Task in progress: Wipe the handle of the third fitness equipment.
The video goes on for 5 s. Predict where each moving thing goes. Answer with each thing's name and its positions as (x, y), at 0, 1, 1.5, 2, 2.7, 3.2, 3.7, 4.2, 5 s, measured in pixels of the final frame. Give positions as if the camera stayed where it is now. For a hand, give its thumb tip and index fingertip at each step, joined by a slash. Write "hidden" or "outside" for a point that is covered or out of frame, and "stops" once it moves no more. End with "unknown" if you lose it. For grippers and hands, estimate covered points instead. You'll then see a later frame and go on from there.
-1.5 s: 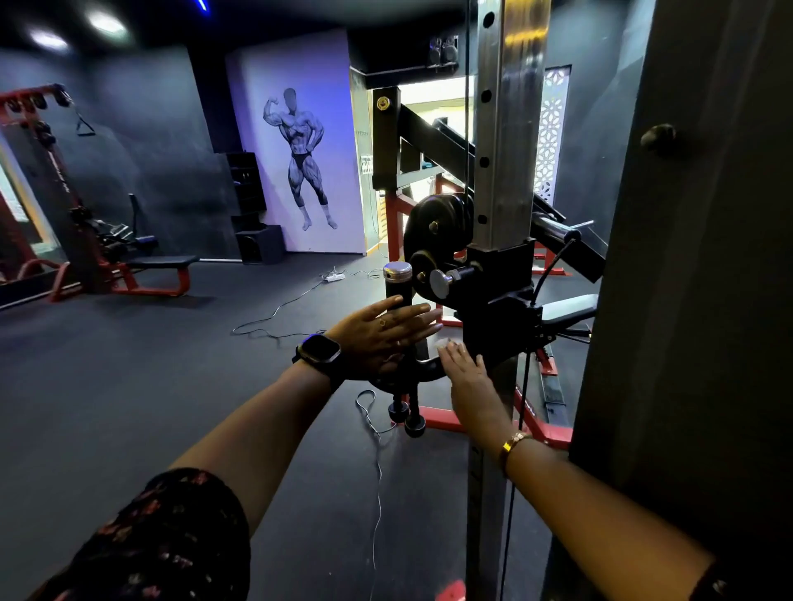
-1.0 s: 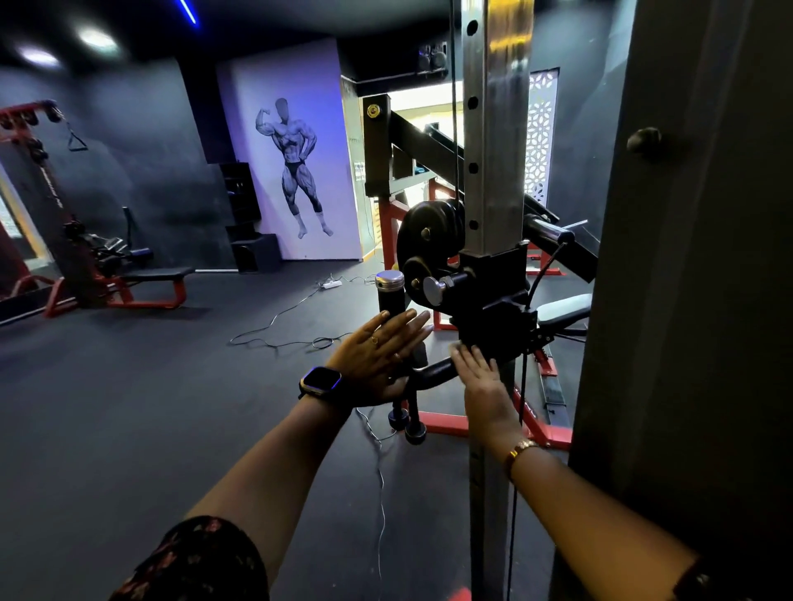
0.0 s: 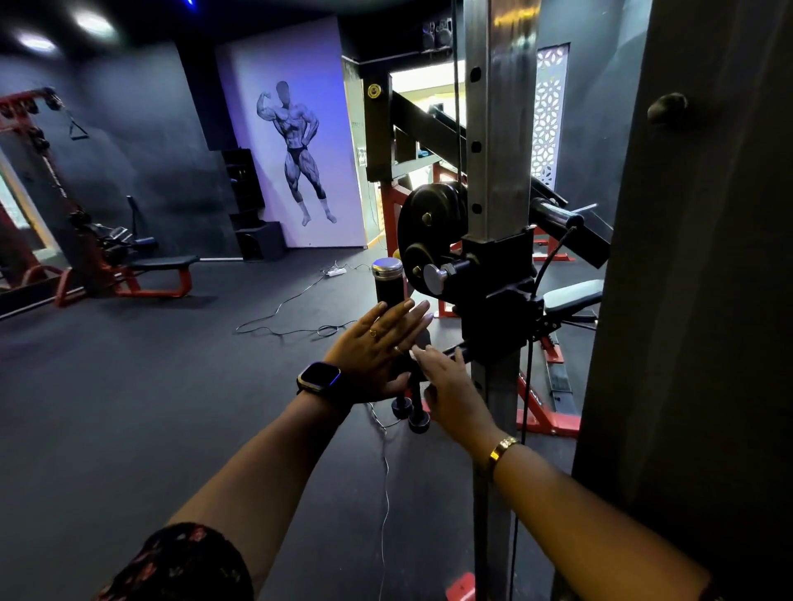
folded white wipe: (414, 353) (457, 352) (468, 363) (438, 394) (429, 387) (414, 398) (430, 343) (398, 266) (382, 303)
left hand: (414, 365)/(427, 306) (407, 366)/(423, 307) (408, 364)/(428, 305) (412, 364)/(425, 309) (411, 362)/(427, 308) (409, 364)/(425, 310) (391, 304)/(396, 249) (351, 251)/(349, 226) (375, 281)/(409, 224)
right hand: (432, 384)/(416, 345) (473, 398)/(457, 363) (462, 369)/(477, 362) (452, 375)/(442, 370) (426, 382)/(419, 368) (421, 388)/(409, 375) (427, 357)/(421, 335) (394, 279)/(398, 241) (396, 326)/(378, 311)

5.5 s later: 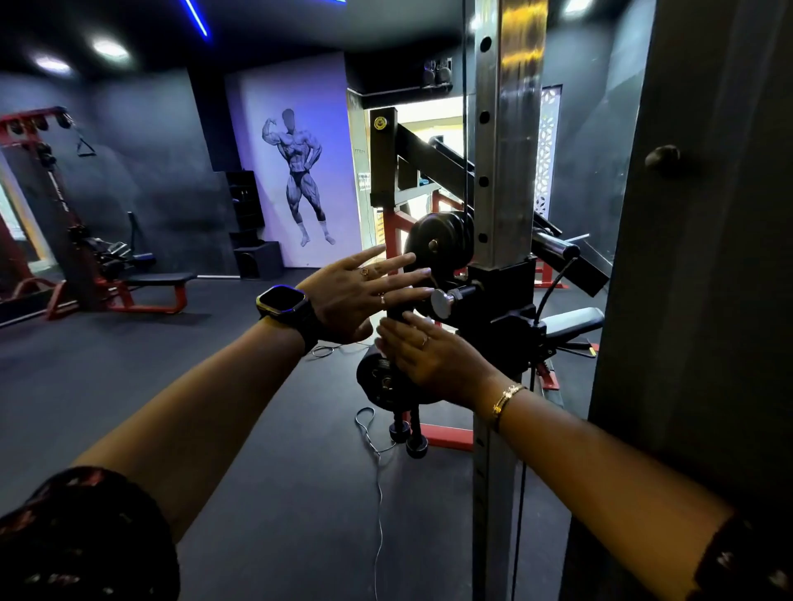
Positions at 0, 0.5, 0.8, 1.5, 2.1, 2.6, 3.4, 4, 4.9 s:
folded white wipe: (382, 347) (388, 346) (392, 346) (391, 361) (387, 381) (446, 353) (413, 326) (416, 341) (419, 359)
left hand: (372, 315)/(426, 280) (393, 316)/(427, 277) (405, 313)/(431, 281) (396, 318)/(431, 280) (388, 322)/(429, 284) (379, 327)/(423, 289) (379, 335)/(424, 291) (378, 337)/(423, 289) (392, 339)/(427, 319)
right hand: (402, 346)/(385, 336) (414, 371)/(388, 357) (414, 351)/(394, 326) (410, 355)/(392, 345) (405, 370)/(389, 366) (461, 364)/(461, 337) (409, 337)/(419, 303) (391, 354)/(412, 311) (423, 395)/(421, 356)

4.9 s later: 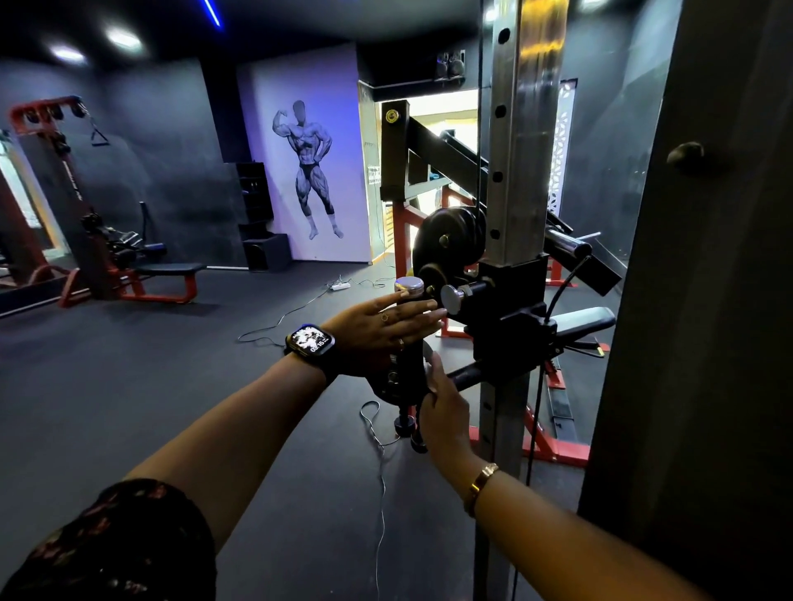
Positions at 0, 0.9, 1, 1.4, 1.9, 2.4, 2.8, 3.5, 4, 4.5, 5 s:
folded white wipe: (428, 354) (449, 375) (451, 376) (457, 380) (457, 383) (487, 425) outside hidden hidden hidden hidden
left hand: (402, 333)/(437, 315) (403, 353)/(441, 345) (404, 352)/(442, 343) (409, 365)/(436, 342) (436, 385)/(454, 342) (478, 398)/(489, 382) (608, 564)/(631, 560) unknown
right hand: (430, 390)/(430, 351) (478, 422)/(453, 377) (489, 409)/(472, 364) (457, 427)/(453, 376) (472, 390)/(457, 374) (495, 425)/(496, 408) outside unknown

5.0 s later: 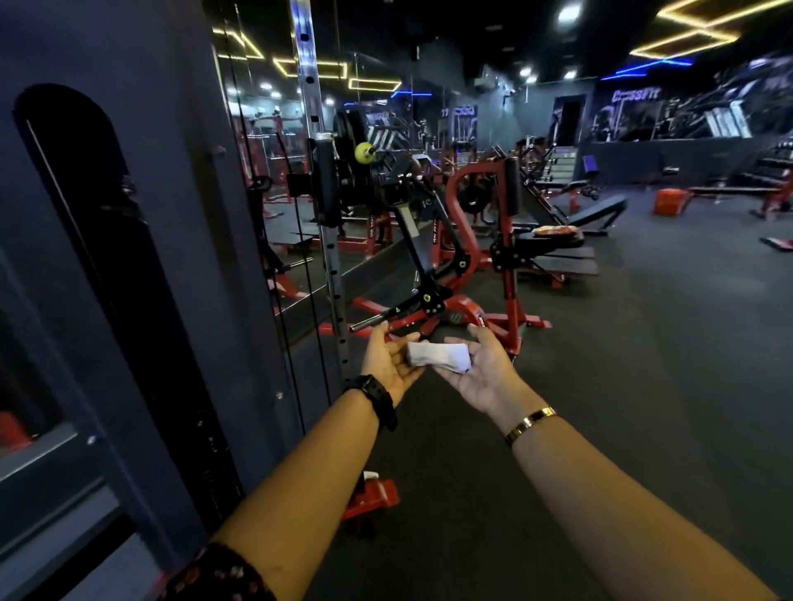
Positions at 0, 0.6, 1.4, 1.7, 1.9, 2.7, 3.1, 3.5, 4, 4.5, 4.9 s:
folded white wipe: (439, 356) (391, 300) (314, 238) (315, 231) (312, 230) (334, 204) (323, 203) (323, 204) (323, 204) (316, 190) (319, 199)
left hand: (391, 322)/(425, 337) (355, 280)/(378, 289) (287, 220)/(309, 227) (288, 213)/(311, 218) (300, 221)/(314, 217) (328, 225)/(323, 197) (331, 226)/(323, 199) (333, 225)/(322, 200) (327, 219)/(328, 195) stops
right hand: (466, 328)/(441, 343) (406, 289)/(394, 288) (321, 238)/(317, 230) (320, 234)/(317, 227) (312, 231)/(309, 229) (318, 229)/(330, 223) (316, 224)/(328, 206) (304, 218)/(319, 198) (317, 225)/(328, 205) (320, 203)/(321, 183) (323, 231)/(325, 212)

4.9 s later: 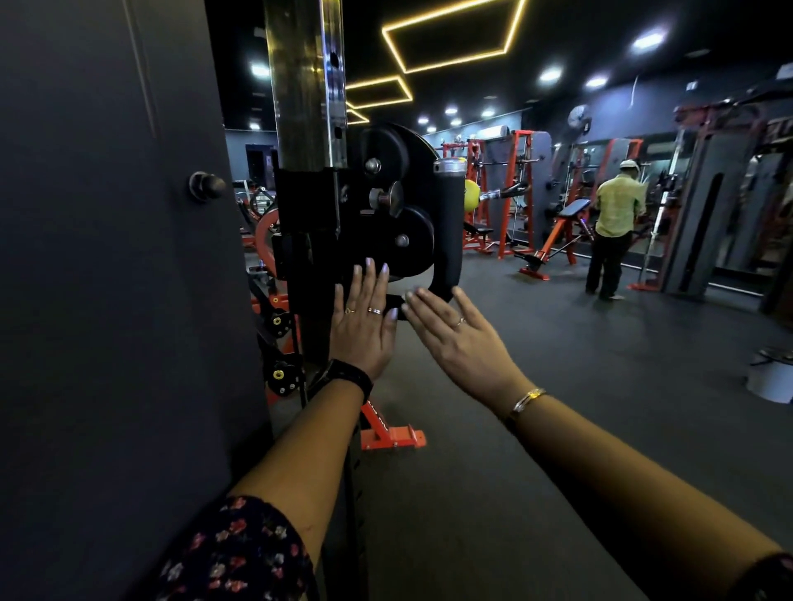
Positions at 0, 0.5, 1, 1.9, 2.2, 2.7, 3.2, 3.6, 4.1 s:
folded white wipe: (420, 275) (418, 291) (429, 270) (442, 167) (433, 253) (438, 231) (440, 164) (442, 151) (449, 162)
left hand: (387, 303)/(375, 265) (404, 298)/(391, 260) (417, 301)/(407, 261) (422, 290)/(393, 248) (420, 291)/(395, 251) (420, 297)/(395, 253) (433, 301)/(425, 255) (419, 210)/(403, 166) (416, 223)/(392, 175)
right hand: (435, 329)/(413, 296) (441, 323)/(420, 292) (460, 304)/(432, 270) (456, 215)/(434, 171) (455, 297)/(433, 258) (457, 286)/(436, 236) (451, 224)/(440, 169) (451, 201)/(450, 147) (463, 200)/(451, 152)

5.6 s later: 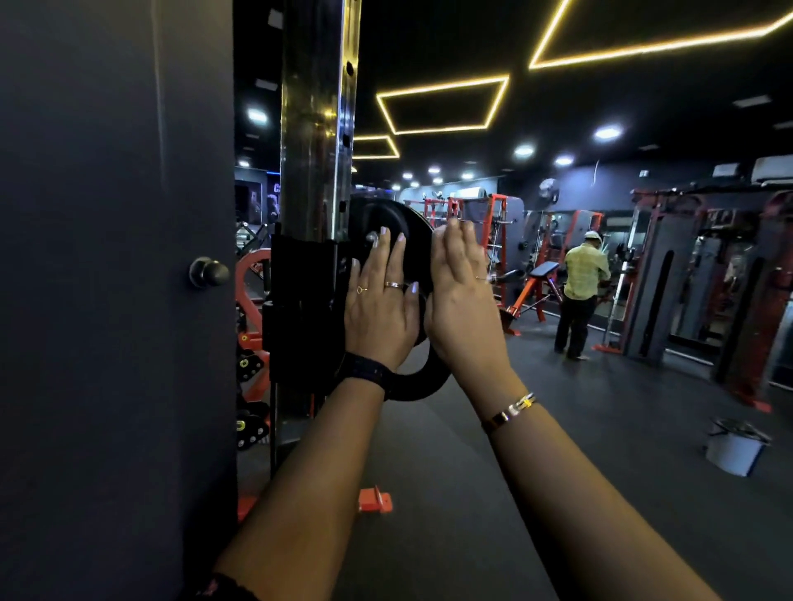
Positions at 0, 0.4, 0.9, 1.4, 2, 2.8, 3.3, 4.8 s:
folded white wipe: (444, 228) (453, 265) (433, 302) (414, 339) (412, 367) hidden hidden (416, 352)
left hand: (411, 281)/(397, 236) (408, 280)/(400, 237) (397, 287)/(403, 241) (392, 289)/(407, 245) (367, 375)/(356, 332) (364, 390)/(352, 335) (375, 398)/(355, 337) (361, 387)/(348, 339)
right hand: (434, 276)/(445, 227) (454, 310)/(464, 247) (453, 333)/(430, 296) (453, 371)/(424, 336) (441, 397)/(414, 364) (380, 411)/(375, 367) (386, 411)/(385, 359) (426, 395)/(406, 353)

